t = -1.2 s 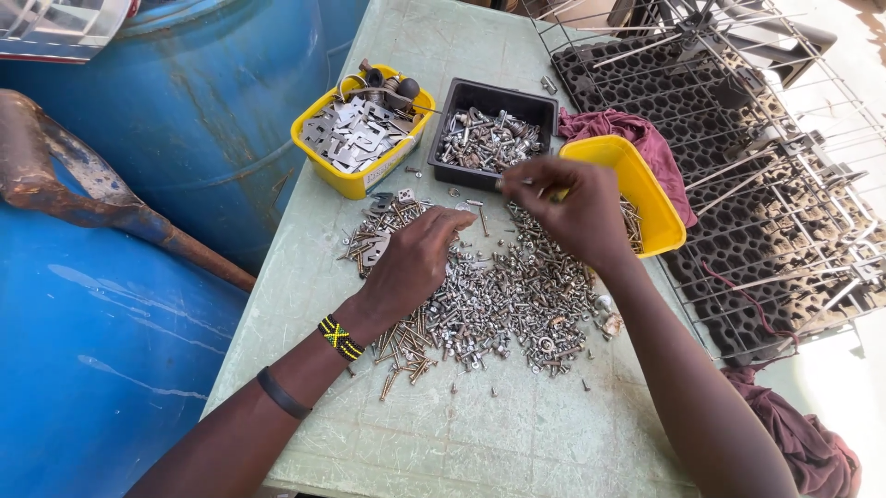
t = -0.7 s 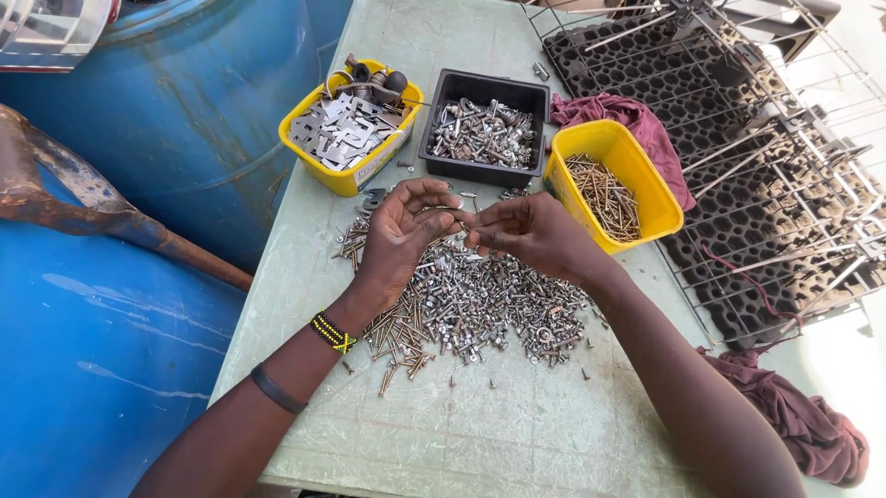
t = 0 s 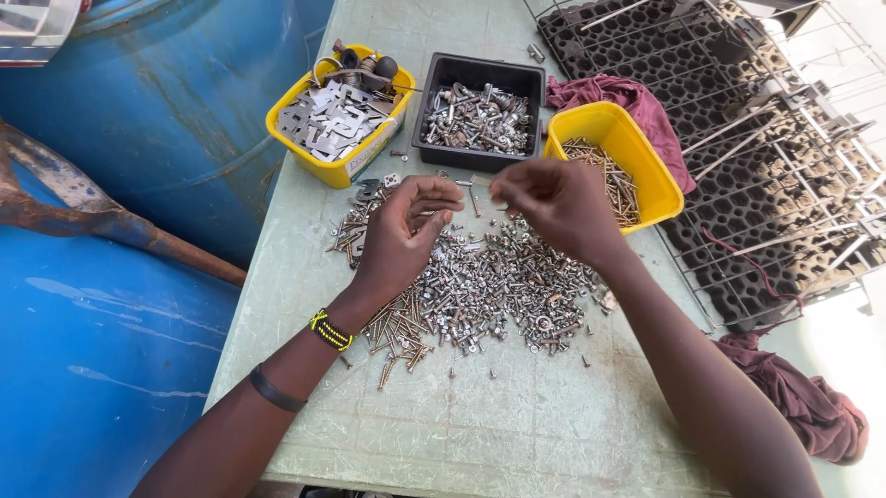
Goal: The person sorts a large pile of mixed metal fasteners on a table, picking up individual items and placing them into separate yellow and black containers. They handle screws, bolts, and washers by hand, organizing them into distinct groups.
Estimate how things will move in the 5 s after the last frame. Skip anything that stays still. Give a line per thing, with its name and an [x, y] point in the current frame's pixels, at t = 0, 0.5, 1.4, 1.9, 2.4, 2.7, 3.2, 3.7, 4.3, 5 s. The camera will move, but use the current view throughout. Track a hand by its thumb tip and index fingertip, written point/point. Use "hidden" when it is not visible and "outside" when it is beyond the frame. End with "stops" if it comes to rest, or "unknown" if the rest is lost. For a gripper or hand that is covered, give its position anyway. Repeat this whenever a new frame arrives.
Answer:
small flat silver metal piece: hidden hidden hidden hidden hidden hidden [411, 176] [374, 147] hidden hidden
small silver bolt: hidden hidden hidden hidden hidden hidden [473, 214] [484, 185] [487, 187] [484, 196]
left hand: [449, 211]/[453, 189] [458, 239]/[459, 238] [439, 200]/[442, 197] [456, 237]/[458, 234] [456, 236]/[452, 235] [451, 210]/[450, 210] [404, 169]/[404, 149] [365, 147]/[367, 134] [444, 201]/[439, 195] [442, 204]/[447, 198]
right hand: [497, 188]/[497, 187] [554, 171]/[545, 156] [475, 241]/[468, 233] [498, 196]/[487, 186] [476, 247]/[467, 234] [475, 243]/[472, 235] [478, 223]/[472, 212] [484, 194]/[479, 181] [490, 194]/[486, 178] [488, 200]/[483, 187]

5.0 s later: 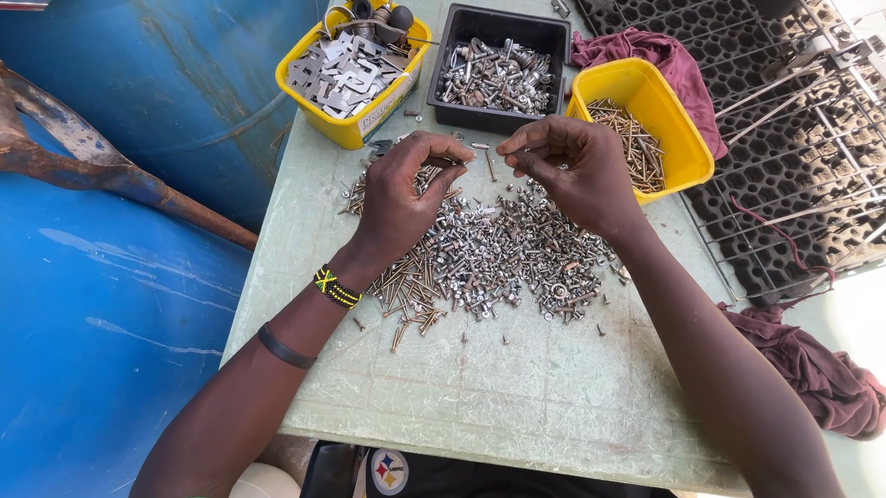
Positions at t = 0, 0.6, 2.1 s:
left hand: [459, 161]/[465, 154] [460, 169]/[467, 162] [485, 191]/[490, 181]
right hand: [508, 158]/[503, 144] [506, 113]/[497, 90] [514, 202]/[505, 189]

